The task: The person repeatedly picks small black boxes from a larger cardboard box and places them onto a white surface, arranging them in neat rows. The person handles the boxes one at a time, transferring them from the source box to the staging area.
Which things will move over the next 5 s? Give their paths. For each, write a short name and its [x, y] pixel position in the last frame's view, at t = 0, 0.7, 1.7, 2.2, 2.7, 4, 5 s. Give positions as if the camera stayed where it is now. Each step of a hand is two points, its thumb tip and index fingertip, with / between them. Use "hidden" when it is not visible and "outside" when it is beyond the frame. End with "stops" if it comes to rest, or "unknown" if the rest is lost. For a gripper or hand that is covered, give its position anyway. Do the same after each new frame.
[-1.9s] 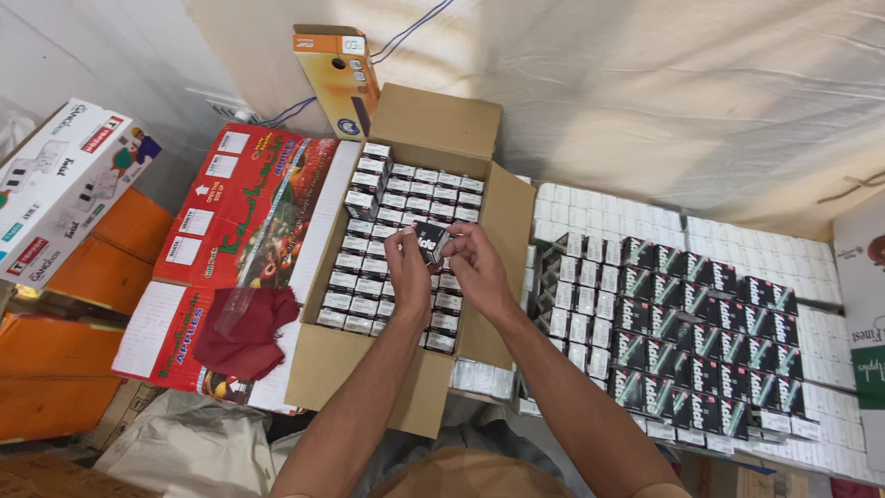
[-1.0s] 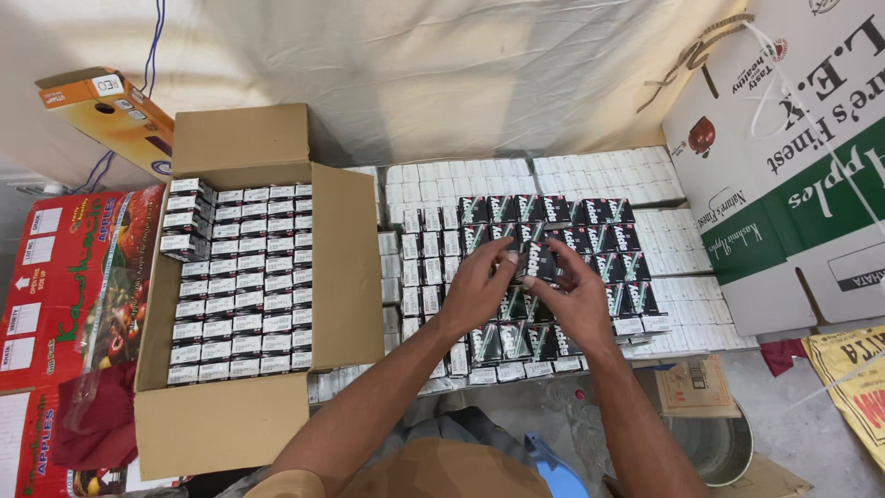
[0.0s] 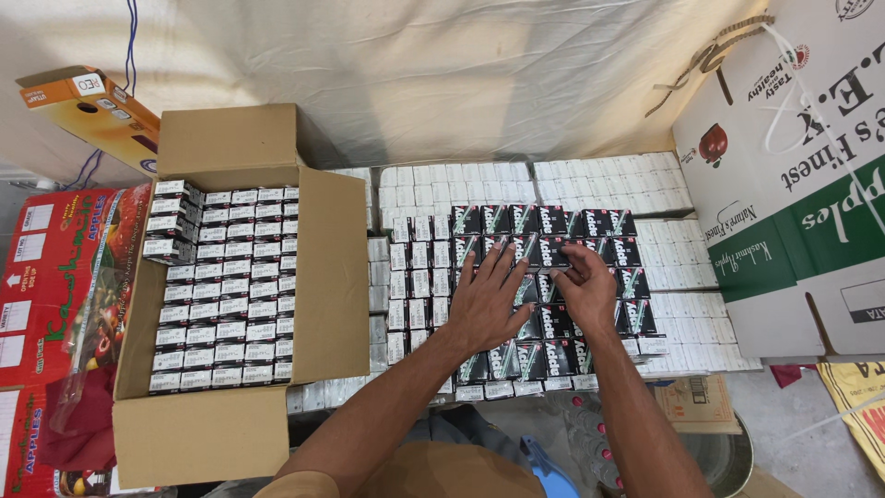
small black Addo box: [165, 250] [165, 250] [165, 250] [165, 250] [159, 254] [300, 252] [535, 284]
left hand: [532, 304]/[527, 260] [504, 305]/[507, 264] [264, 298]/[259, 264] [121, 278]/[137, 267] [92, 273]/[120, 263] [282, 272]/[284, 263] [487, 321]/[486, 285]
right hand: [552, 274]/[563, 248] [558, 270]/[566, 250] [282, 290]/[271, 263] [165, 279]/[156, 242] [161, 271]/[156, 241] [291, 263]/[306, 231] [522, 310]/[550, 268]

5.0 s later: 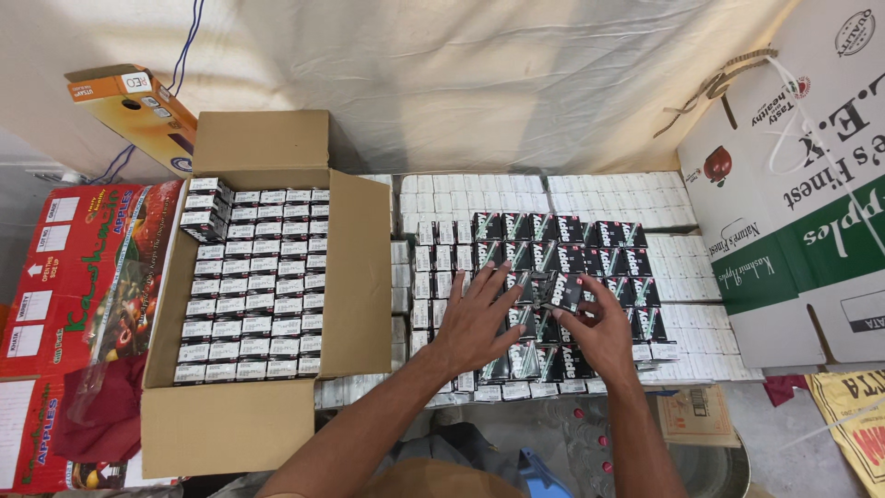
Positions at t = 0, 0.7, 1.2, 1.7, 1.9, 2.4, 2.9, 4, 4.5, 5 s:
small black Addo box: [201, 224] [201, 224] [201, 224] [201, 224] [201, 224] [200, 227] [210, 233] [419, 252] [547, 299] [580, 289]
left hand: [520, 323]/[519, 289] [537, 333]/[532, 289] [518, 328]/[516, 287] [368, 283]/[369, 267] [288, 275]/[289, 259] [204, 251]/[195, 245] [181, 234]/[196, 231] [349, 262]/[358, 248] [489, 314]/[499, 286] [551, 334]/[548, 294]
right hand: [552, 314]/[578, 275] [549, 308]/[552, 292] [546, 298]/[550, 276] [388, 281]/[387, 252] [311, 279]/[305, 252] [213, 252]/[202, 224] [195, 248]/[186, 213] [426, 238]/[423, 230] [545, 303]/[556, 273] [586, 287]/[602, 276]

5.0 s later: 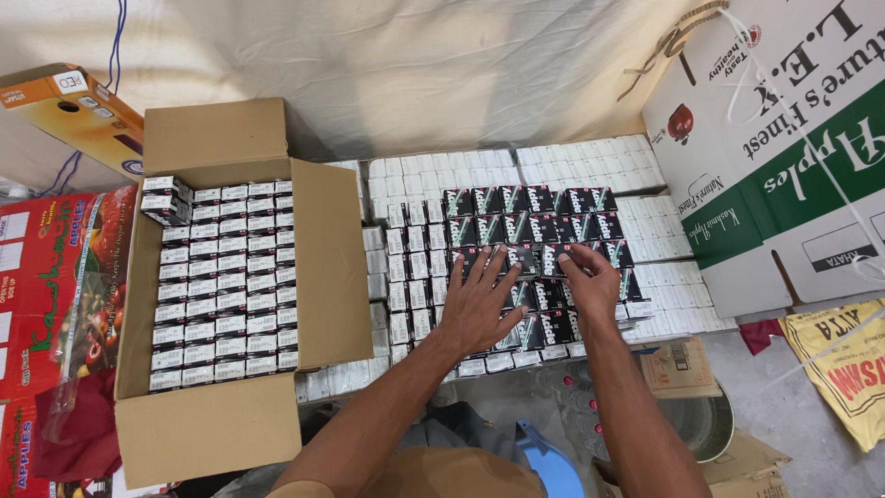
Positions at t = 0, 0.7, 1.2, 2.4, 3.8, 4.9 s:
small black Addo box: [163, 208] [163, 208] [163, 208] [163, 208] [183, 223] [496, 261]
left hand: [526, 307]/[520, 267] [526, 306]/[525, 270] [517, 302]/[518, 272] [231, 271]/[234, 254] [169, 237]/[169, 225] [456, 308]/[451, 262]
right hand: [558, 257]/[573, 245] [548, 278]/[560, 251] [555, 281]/[572, 254] [244, 226]/[232, 217] [167, 209]/[180, 202] [485, 288]/[501, 238]

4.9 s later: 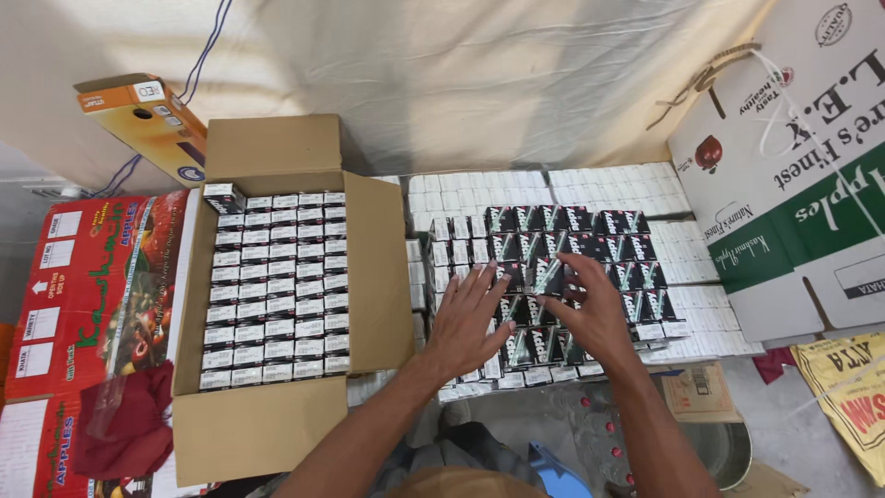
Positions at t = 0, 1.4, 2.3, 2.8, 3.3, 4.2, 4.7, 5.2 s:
small black Addo box: [549, 277] [569, 309] stops
small black Addo box: [224, 196] [224, 196] [224, 196] [224, 196] [220, 201] [262, 237] [371, 258] [517, 289]
left hand: [511, 320]/[508, 275] [562, 358]/[554, 310] [401, 294]/[397, 264] [258, 267]/[253, 251] [170, 208]/[189, 211] [229, 243]/[241, 232] [355, 270]/[357, 261] [492, 303]/[479, 276]
right hand: [539, 302]/[556, 255] [572, 330]/[575, 303] [433, 283]/[426, 261] [290, 251]/[279, 232] [221, 216]/[220, 185] [249, 213]/[248, 211] [359, 282]/[360, 231] [523, 320]/[525, 265]

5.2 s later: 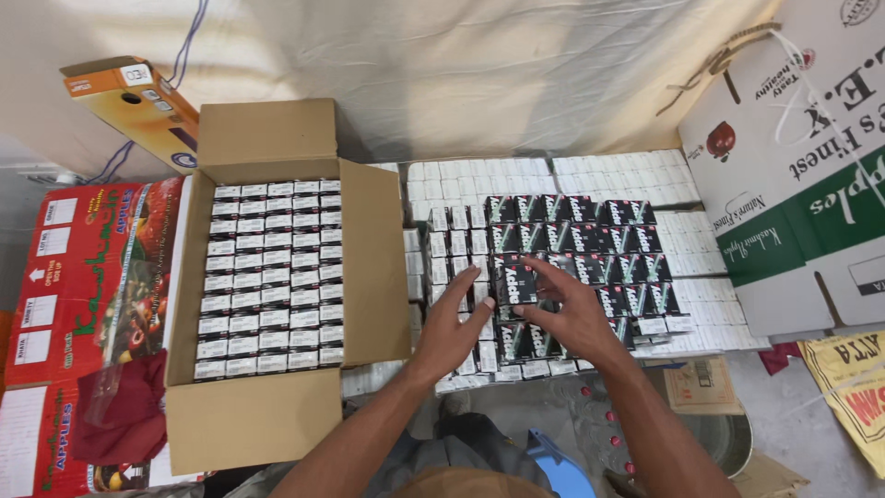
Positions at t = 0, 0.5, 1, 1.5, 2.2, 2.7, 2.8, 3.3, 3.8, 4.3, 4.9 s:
small black Addo box: [516, 282] [613, 300] [597, 304] stops
small black Addo box: [330, 336] [330, 336] [330, 336] [330, 336] [330, 336] [330, 336] hidden hidden hidden hidden [298, 307]
left hand: [490, 297]/[477, 268] [590, 341]/[586, 298] [590, 344]/[587, 295] [587, 344]/[588, 297] [555, 322]/[565, 293] [433, 305]/[434, 277] [398, 306]/[402, 283] [321, 333]/[323, 326] [334, 340]/[332, 325] [326, 340]/[328, 320] [293, 306]/[298, 289]
right hand: [521, 314]/[525, 258] [616, 321]/[627, 275] [600, 328]/[600, 286] [598, 322]/[594, 301] [599, 315]/[597, 289] [464, 293]/[459, 271] [434, 295]/[426, 274] [331, 336]/[329, 327] [341, 342]/[340, 322] [337, 339]/[341, 322] [306, 325]/[309, 293]

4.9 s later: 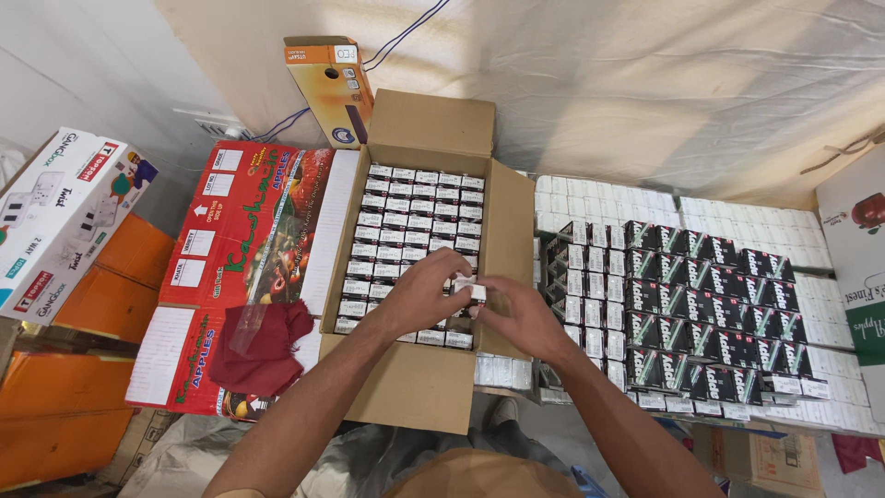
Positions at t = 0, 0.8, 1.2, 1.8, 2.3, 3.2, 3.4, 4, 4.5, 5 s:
small black Addo box: [470, 290] [604, 331] [694, 354] [716, 379] [709, 375] stops
left hand: [467, 288]/[470, 274] [587, 328]/[592, 303] [672, 368]/[676, 340] [688, 397]/[693, 368] [674, 391]/[693, 370] [665, 391]/[673, 363] [632, 380]/[640, 355] [480, 328]/[481, 303] [454, 315]/[447, 288] [458, 318]/[451, 291]
right hand: [470, 308]/[471, 279] [607, 367]/[627, 304] [705, 384]/[715, 330] [729, 405]/[727, 371] [717, 403]/[719, 377] [708, 390]/[705, 363] [663, 372]/[657, 353] [503, 336]/[500, 311] [464, 310]/[465, 286] [471, 309]/[467, 287]

